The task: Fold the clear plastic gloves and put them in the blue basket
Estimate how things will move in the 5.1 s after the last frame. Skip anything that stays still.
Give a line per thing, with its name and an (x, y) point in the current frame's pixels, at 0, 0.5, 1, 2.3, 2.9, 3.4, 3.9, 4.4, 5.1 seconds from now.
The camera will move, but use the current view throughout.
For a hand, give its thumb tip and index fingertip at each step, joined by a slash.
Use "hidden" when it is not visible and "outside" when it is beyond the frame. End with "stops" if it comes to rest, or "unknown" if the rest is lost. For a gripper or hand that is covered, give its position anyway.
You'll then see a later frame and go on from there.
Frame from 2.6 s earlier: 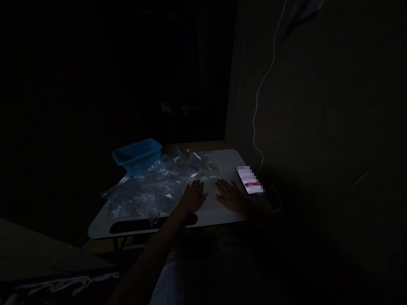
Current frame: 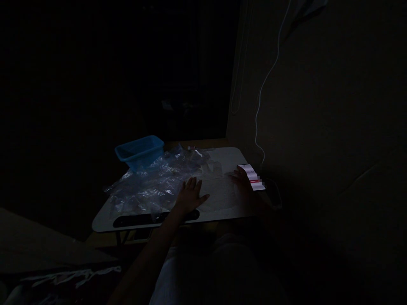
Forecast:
right hand: (232, 175)/(236, 164) (226, 180)/(228, 169) (220, 190)/(214, 186) (221, 191)/(215, 185) (220, 191)/(214, 185) (222, 189)/(215, 182) (234, 202)/(230, 204) (237, 203)/(235, 204) (233, 196)/(217, 193)

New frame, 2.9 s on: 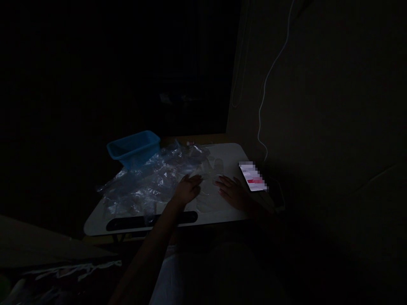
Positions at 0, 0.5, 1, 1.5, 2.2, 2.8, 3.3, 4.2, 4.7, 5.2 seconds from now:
clear plastic glove: (210, 184) (211, 183) (214, 185) (218, 187) (214, 186) stops
left hand: (198, 187)/(204, 180) (199, 183)/(203, 174) (201, 210)/(207, 204) (203, 212)/(208, 208) (206, 207)/(212, 198) (205, 195)/(208, 190) (200, 191)/(205, 188) (197, 181)/(191, 170) (194, 195)/(193, 179) (193, 189)/(196, 184)
right hand: (220, 191)/(214, 183) (221, 189)/(215, 181) (234, 203)/(229, 204) (238, 203)/(235, 205) (233, 196)/(216, 192) (229, 195)/(214, 191) (229, 189)/(221, 189) (226, 184)/(227, 185) (229, 183)/(226, 180) (231, 184)/(228, 177)

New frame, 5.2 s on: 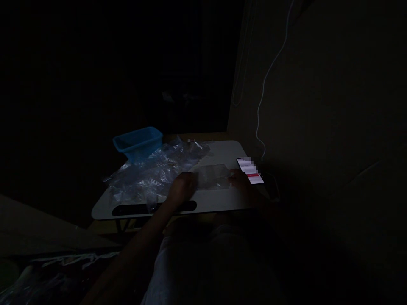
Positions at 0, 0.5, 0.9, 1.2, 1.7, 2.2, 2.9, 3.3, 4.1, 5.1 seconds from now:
clear plastic glove: (212, 177) (213, 177) (213, 177) (213, 177) (212, 177) (213, 177) (212, 176) (213, 177) (213, 175) (211, 166)
left hand: (193, 181)/(196, 177) (217, 201)/(214, 185) (220, 204)/(214, 183) (217, 210)/(213, 189) (215, 210)/(209, 189) (204, 208)/(198, 188) (214, 202)/(209, 185) (202, 200)/(199, 186) (197, 190)/(199, 190) (196, 159)/(195, 161)
right hand: (229, 179)/(227, 172) (231, 179)/(226, 174) (214, 194)/(212, 183) (212, 203)/(212, 188) (220, 200)/(219, 188) (227, 198)/(227, 187) (215, 197)/(215, 185) (226, 197)/(226, 184) (229, 187)/(226, 187) (225, 165)/(224, 166)

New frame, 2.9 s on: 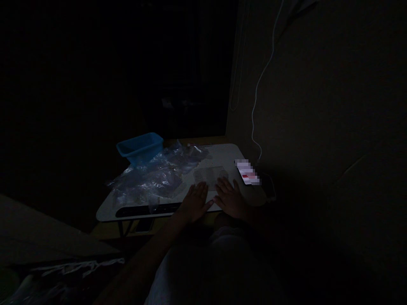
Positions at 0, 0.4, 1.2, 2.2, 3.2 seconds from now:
clear plastic glove: (211, 178) (212, 179) (212, 177) (209, 168) (214, 182)
left hand: (213, 202)/(208, 187) (202, 201)/(199, 187) (196, 192)/(198, 191) (194, 161)/(194, 163) (202, 167)/(200, 169)
right hand: (214, 198)/(214, 186) (224, 197)/(225, 185) (227, 188)/(225, 188) (223, 166)/(222, 167) unknown

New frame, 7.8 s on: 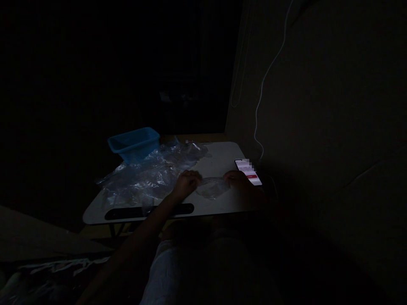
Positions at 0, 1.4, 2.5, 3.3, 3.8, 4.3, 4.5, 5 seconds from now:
left hand: (196, 182)/(201, 183) (208, 186)/(203, 176) (200, 183)/(198, 181) (202, 181)/(200, 173) (221, 181)/(220, 174) (206, 183)/(204, 175) (200, 182)/(197, 173) (199, 182)/(197, 174)
right hand: (226, 180)/(224, 181) (228, 186)/(223, 181) (218, 182)/(221, 172) (215, 184)/(220, 172) (218, 186)/(219, 172) (214, 186)/(219, 172) (214, 186)/(220, 172) (217, 180)/(222, 169)

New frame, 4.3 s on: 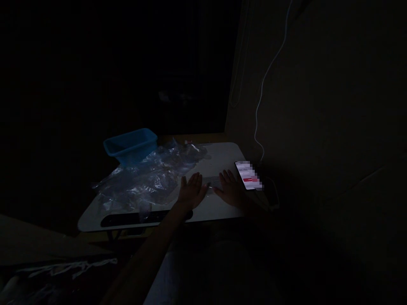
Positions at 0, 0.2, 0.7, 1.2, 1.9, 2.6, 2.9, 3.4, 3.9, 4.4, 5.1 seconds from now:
left hand: (206, 186)/(204, 177) (199, 185)/(196, 176) (198, 185)/(196, 176) (197, 185)/(195, 177) (198, 185)/(194, 175) (219, 185)/(216, 177) (213, 185)/(208, 176) (201, 186)/(197, 177) (201, 184)/(194, 174) (208, 185)/(203, 177) (201, 187)/(194, 177)
right hand: (213, 188)/(219, 174) (213, 188)/(219, 174) (217, 183)/(222, 171) (204, 188)/(208, 175) (224, 182)/(222, 172) (216, 189)/(213, 176) (213, 188)/(213, 176) unknown

